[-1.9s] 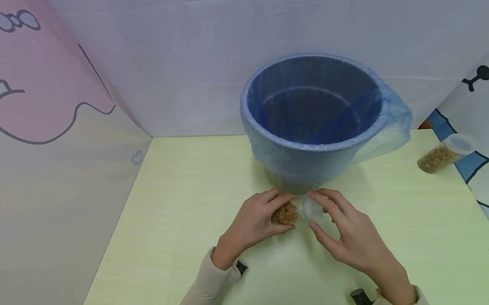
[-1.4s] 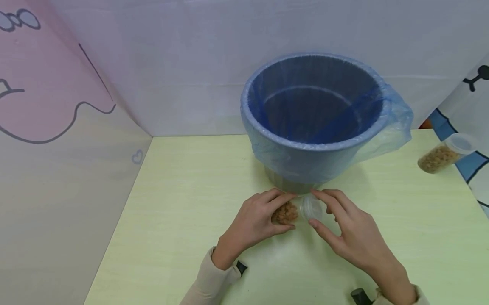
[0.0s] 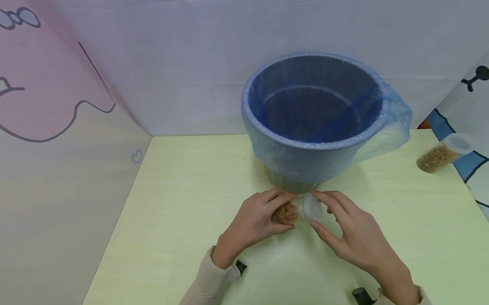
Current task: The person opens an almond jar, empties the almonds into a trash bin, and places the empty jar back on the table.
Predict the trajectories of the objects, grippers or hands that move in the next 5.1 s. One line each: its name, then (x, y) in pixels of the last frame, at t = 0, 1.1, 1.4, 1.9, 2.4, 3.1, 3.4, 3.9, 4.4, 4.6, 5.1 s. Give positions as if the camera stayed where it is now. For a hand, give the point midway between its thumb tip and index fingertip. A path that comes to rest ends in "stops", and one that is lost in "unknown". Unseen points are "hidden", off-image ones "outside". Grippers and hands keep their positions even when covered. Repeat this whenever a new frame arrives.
clear plastic almond jar: (292, 211) (290, 210) (290, 210) (287, 210) (280, 208) (265, 194) (252, 183) (238, 158) (234, 138) (235, 132) (238, 118)
translucent round jar lid: (313, 208) (318, 208) (319, 207) (316, 216) (316, 225) (322, 235) (321, 237) stops
left hand: (295, 214) (293, 214) (291, 213) (289, 212) (281, 210) (265, 196) (253, 184) (238, 160) (234, 141) (236, 136) (237, 120)
right hand: (311, 210) (316, 209) (319, 210) (316, 217) (317, 226) (324, 235) (324, 239) (323, 239) (333, 222) (351, 199) (417, 124)

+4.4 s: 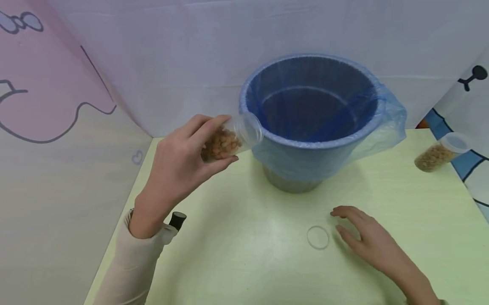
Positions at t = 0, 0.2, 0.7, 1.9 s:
clear plastic almond jar: (231, 138) (233, 132) (236, 118) (245, 100)
left hand: (232, 141) (233, 136) (234, 121) (241, 99)
right hand: (331, 221) (349, 198) (411, 123) (375, 94)

